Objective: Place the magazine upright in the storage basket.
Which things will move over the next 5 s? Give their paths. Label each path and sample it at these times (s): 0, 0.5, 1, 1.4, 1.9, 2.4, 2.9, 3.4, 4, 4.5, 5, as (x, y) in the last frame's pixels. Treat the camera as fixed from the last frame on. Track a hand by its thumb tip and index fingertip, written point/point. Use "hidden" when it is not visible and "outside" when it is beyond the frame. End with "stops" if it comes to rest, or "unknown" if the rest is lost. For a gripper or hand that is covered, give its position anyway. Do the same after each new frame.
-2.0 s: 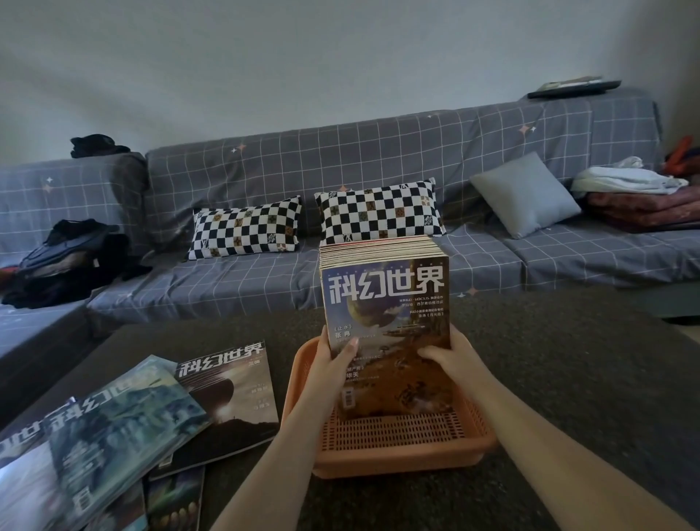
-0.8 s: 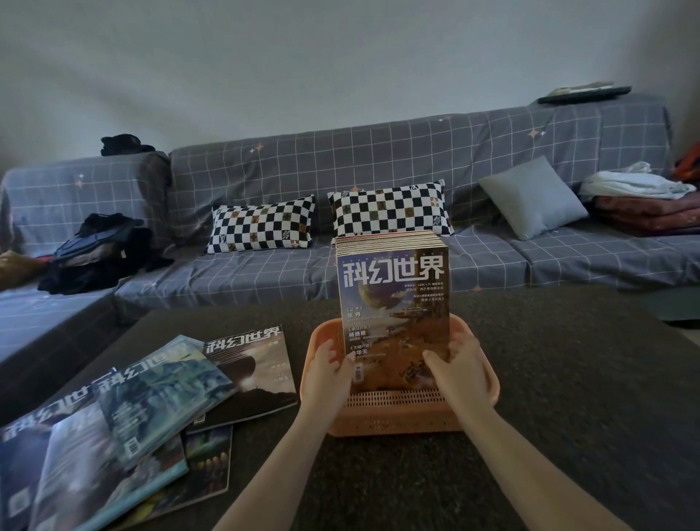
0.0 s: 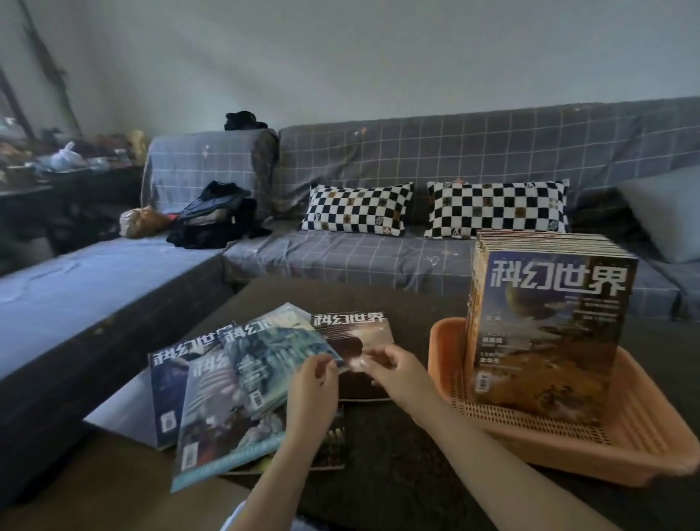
teal mountain-cover magazine: (279, 357) (280, 354) (281, 373) (314, 344) (496, 319) (571, 333) (549, 339) (546, 338) (542, 337) (548, 335) (548, 335)
left hand: (331, 360)/(332, 353) (262, 371)/(249, 374) (257, 398)/(252, 393) (261, 392)/(261, 375) (427, 331)/(424, 314) (504, 327)/(503, 326) (485, 330)/(484, 323) (479, 331)/(473, 316) (483, 332)/(473, 319) (461, 333)/(454, 326) (367, 345)/(366, 341)
right hand: (360, 359)/(360, 351) (327, 360)/(345, 350) (330, 385)/(342, 382) (360, 366)/(357, 351) (549, 331)/(547, 308) (633, 349)/(632, 339) (608, 337)/(613, 328) (602, 344)/(616, 326) (589, 350)/(611, 327) (578, 354)/(595, 339) (407, 343)/(408, 331)

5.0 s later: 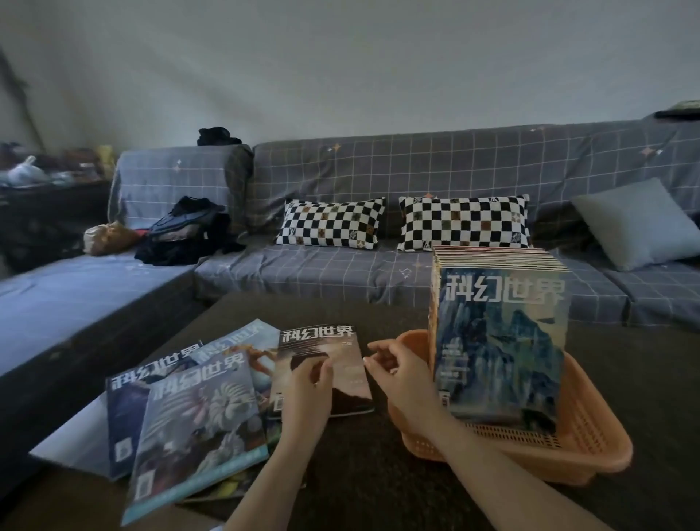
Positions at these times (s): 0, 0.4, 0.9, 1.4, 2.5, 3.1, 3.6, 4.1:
brown silhouette-cover magazine: (322, 366) (322, 366) (319, 371) (292, 343) (496, 338) (483, 354) (479, 352) (476, 352)
left hand: (328, 360)/(328, 356) (295, 370)/(289, 368) (291, 372)/(291, 378) (238, 372)/(245, 358) (453, 352)/(456, 349) (444, 363)/(447, 359) (441, 359)/(437, 348) (437, 355)/(445, 360)
right hand: (366, 356)/(367, 345) (323, 372)/(332, 368) (344, 382)/(359, 388) (325, 368)/(333, 364) (564, 358)/(566, 354) (549, 365)/(556, 356) (551, 366)/(559, 350) (550, 364)/(561, 344)

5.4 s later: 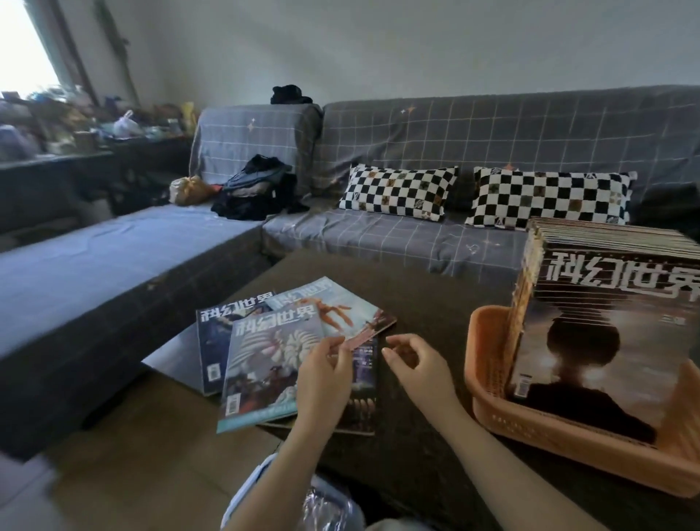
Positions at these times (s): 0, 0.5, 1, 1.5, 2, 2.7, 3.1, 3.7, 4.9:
lavender white-shell-cover magazine: (273, 362) (279, 362) (285, 362) (373, 328) (534, 311) (583, 336) (582, 343) (582, 340) (589, 340)
left hand: (346, 342)/(348, 336) (283, 364)/(274, 362) (282, 376)/(256, 369) (325, 358)/(316, 343) (479, 325)/(472, 304) (526, 344)/(524, 337) (523, 348)/(521, 340) (525, 339)/(525, 336) (460, 328)/(455, 318)
right hand: (384, 349)/(385, 341) (331, 366)/(337, 360) (326, 373)/(328, 365) (440, 358)/(436, 346) (604, 351)/(616, 337) (660, 369)/(671, 357) (652, 378)/(675, 357) (653, 364)/(667, 342) (547, 331)/(550, 325)

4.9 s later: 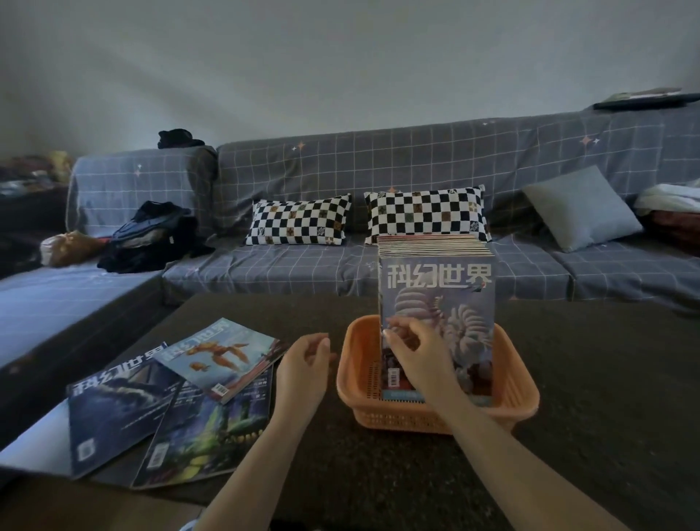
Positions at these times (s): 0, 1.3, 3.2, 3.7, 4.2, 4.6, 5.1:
light blue orange-robot-cover magazine: (219, 356) (234, 353) (436, 330) stops
left hand: (323, 341)/(322, 333) (219, 380)/(219, 371) (383, 344)/(385, 349) (393, 342)/(395, 353) (383, 341)/(380, 342) (349, 345)/(339, 331) (228, 386)/(229, 373)
right hand: (384, 329)/(387, 324) (275, 355)/(290, 353) (478, 336)/(489, 324) (477, 339)/(489, 317) (493, 338)/(506, 327) (412, 344)/(414, 341) (281, 384)/(278, 379)

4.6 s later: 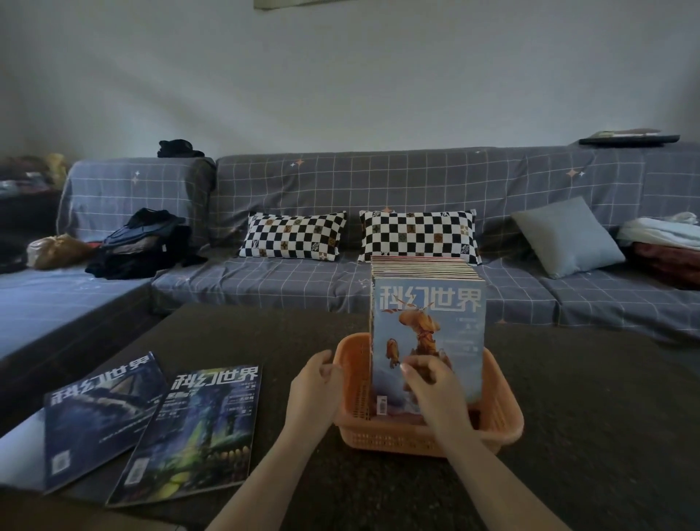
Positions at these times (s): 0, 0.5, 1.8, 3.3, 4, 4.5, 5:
purple-green forest-cover magazine: (197, 430) (197, 430) (211, 397) (430, 356) (425, 357) stops
left hand: (339, 362)/(330, 347) (215, 400)/(216, 386) (157, 417)/(146, 407) (386, 358)/(380, 355) (379, 355)/(373, 345) (393, 342)/(375, 323) (399, 343)/(380, 326)
right hand: (402, 364)/(404, 360) (270, 399)/(266, 394) (266, 409)/(273, 403) (475, 356)/(480, 346) (470, 359)/(478, 336) (445, 343)/(454, 329) (444, 345)/(452, 332)

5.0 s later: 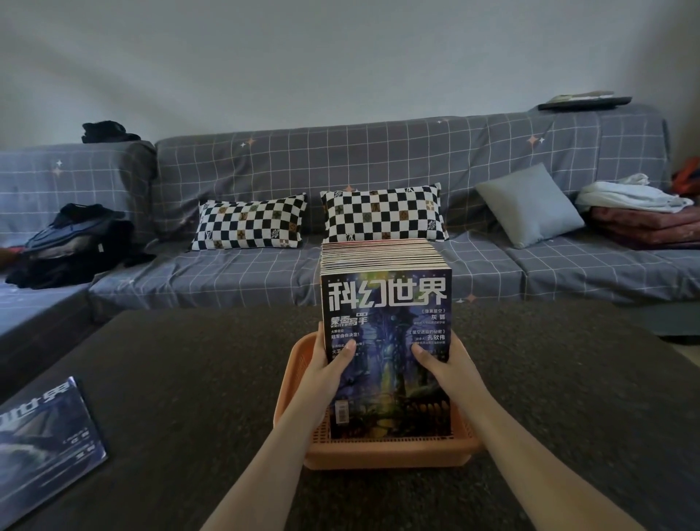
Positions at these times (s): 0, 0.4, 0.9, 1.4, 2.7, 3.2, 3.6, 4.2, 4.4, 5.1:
navy spacecraft-cover magazine: (39, 447) (39, 447) (39, 447) (39, 447) (191, 366) (336, 319) (381, 331) (389, 354) stops
left hand: (358, 345)/(338, 324) (339, 350)/(312, 335) (236, 388)/(247, 380) (74, 453)/(83, 448) (67, 444)/(61, 429) (263, 358)/(262, 345) (332, 372)/(330, 359) (339, 385)/(328, 383) (341, 382)/(332, 382) (339, 366)/(335, 359)
right hand: (408, 342)/(417, 324) (420, 346)/(446, 324) (321, 388)/(325, 378) (138, 431)/(142, 419) (192, 409)/(203, 390) (367, 353)/(375, 326) (424, 358)/(431, 340) (431, 383)/(448, 333) (434, 379)/(450, 339) (425, 368)/(439, 327)

